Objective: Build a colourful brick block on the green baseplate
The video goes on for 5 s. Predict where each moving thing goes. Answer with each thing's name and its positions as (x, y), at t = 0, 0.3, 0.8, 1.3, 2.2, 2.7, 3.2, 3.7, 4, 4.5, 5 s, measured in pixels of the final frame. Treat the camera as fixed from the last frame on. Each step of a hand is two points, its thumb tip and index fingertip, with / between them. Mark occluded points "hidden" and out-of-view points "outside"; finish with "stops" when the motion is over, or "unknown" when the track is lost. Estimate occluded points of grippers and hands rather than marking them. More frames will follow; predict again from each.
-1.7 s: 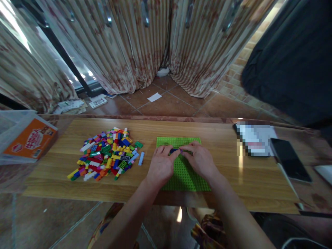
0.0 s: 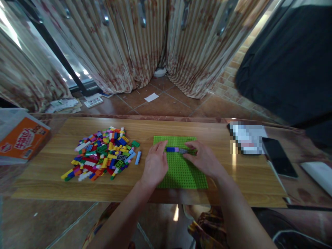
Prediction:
left hand: (164, 153)/(167, 142) (164, 154)/(168, 144) (167, 161)/(177, 146) (177, 161)/(181, 150) (169, 155)/(174, 140) (161, 152)/(163, 139) (160, 151)/(162, 138) (155, 150)/(158, 139) (153, 150)/(156, 139) (132, 144)/(137, 141) (124, 145)/(128, 144)
right hand: (185, 154)/(183, 146) (186, 152)/(183, 150) (184, 150)/(181, 150) (184, 150)/(181, 151) (186, 151)/(185, 145) (184, 150)/(182, 150) (184, 151)/(181, 151) (173, 152)/(171, 150) (174, 151)/(171, 150) (175, 150)/(172, 149) (176, 146)/(175, 146)

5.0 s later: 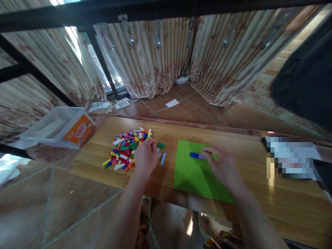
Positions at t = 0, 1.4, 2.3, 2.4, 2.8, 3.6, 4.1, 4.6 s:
yellow brick: hidden hidden hidden hidden (145, 139) (190, 163) (193, 160) (194, 160)
dark blue brick: hidden hidden hidden hidden (153, 138) (215, 158) (216, 162) (212, 166)
left hand: (154, 144)/(156, 144) (118, 132)/(121, 141) (122, 131)/(124, 140) (123, 131)/(124, 139) (144, 138)/(144, 138) (187, 167)/(192, 160) (190, 164)/(194, 157) (189, 164)/(192, 152)
right hand: (203, 152)/(201, 152) (150, 142)/(152, 138) (151, 141)/(149, 138) (151, 142)/(149, 138) (150, 141)/(146, 134) (211, 159)/(211, 153) (214, 163)/(213, 159) (216, 163)/(216, 160)

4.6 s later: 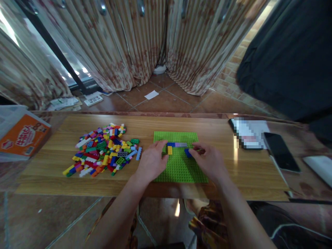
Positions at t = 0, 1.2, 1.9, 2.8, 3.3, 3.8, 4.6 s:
left hand: (166, 155)/(168, 143) (167, 157)/(165, 139) (167, 159)/(167, 140) (165, 150)/(164, 140) (165, 150)/(164, 141) (162, 149)/(164, 138) (177, 161)/(169, 144)
right hand: (190, 150)/(191, 147) (173, 152)/(170, 150) (172, 152)/(170, 153) (171, 152)/(169, 153) (170, 151)/(167, 154) (193, 144)/(189, 142) (187, 151)/(187, 147)

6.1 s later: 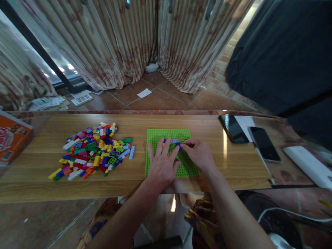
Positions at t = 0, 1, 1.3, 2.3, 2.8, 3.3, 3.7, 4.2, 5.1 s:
left hand: (179, 162)/(179, 148) (179, 160)/(179, 147) (179, 160)/(179, 147) (174, 160)/(177, 146) (174, 160)/(178, 147) (167, 153)/(168, 138) (154, 149)/(154, 137) (156, 153)/(157, 141) (81, 132)/(90, 140)
right hand: (182, 144)/(181, 146) (182, 144)/(180, 147) (179, 142)/(180, 146) (180, 148)/(183, 147) (179, 148)/(184, 149) (181, 139)/(182, 144) (177, 140)/(181, 145) (183, 135)/(185, 145) (138, 158)/(135, 158)

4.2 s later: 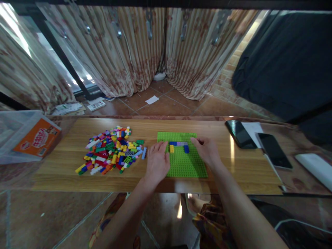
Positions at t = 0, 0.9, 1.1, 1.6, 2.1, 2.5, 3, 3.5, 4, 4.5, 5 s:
grey brick: (129, 154) (129, 154) (129, 154) (129, 153) (144, 149) (174, 158) (172, 157) (172, 157) (172, 156) (172, 156) hidden
left hand: (166, 154)/(167, 143) (106, 133)/(113, 140) (102, 134)/(106, 140) (102, 137)/(104, 141) (123, 139)/(124, 140) (161, 154)/(166, 151) (167, 158)/(171, 150) (170, 160)/(172, 149) (171, 160)/(172, 146) (171, 160)/(173, 153) (171, 160)/(173, 162)
right hand: (192, 138)/(193, 148) (151, 157)/(148, 157) (142, 159)/(137, 156) (132, 157)/(127, 153) (145, 151)/(141, 147) (174, 153)/(174, 156) (176, 151)/(174, 150) (175, 153)/(173, 150) (175, 152)/(173, 152) (173, 153)/(173, 154) (174, 153)/(172, 155)

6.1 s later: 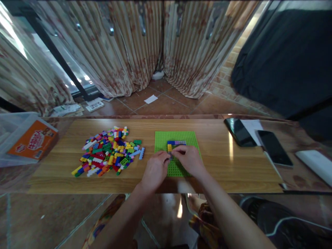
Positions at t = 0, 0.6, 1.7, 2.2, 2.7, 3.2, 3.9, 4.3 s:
dark green brick: (137, 142) (137, 142) (137, 142) (137, 142) (137, 142) (138, 143) (177, 150) (176, 158)
left hand: (167, 161)/(172, 160) (168, 147)/(164, 137) (166, 143)/(160, 132) (100, 133)/(107, 137) (77, 136)/(87, 148) (70, 138)/(76, 148) (151, 151)/(151, 146) (166, 157)/(167, 148)
right hand: (174, 151)/(171, 154) (194, 140)/(191, 142) (185, 144)/(182, 145) (145, 164)/(142, 166) (139, 154)/(134, 152) (140, 146)/(136, 142) (181, 153)/(178, 151) (181, 159)/(175, 157)

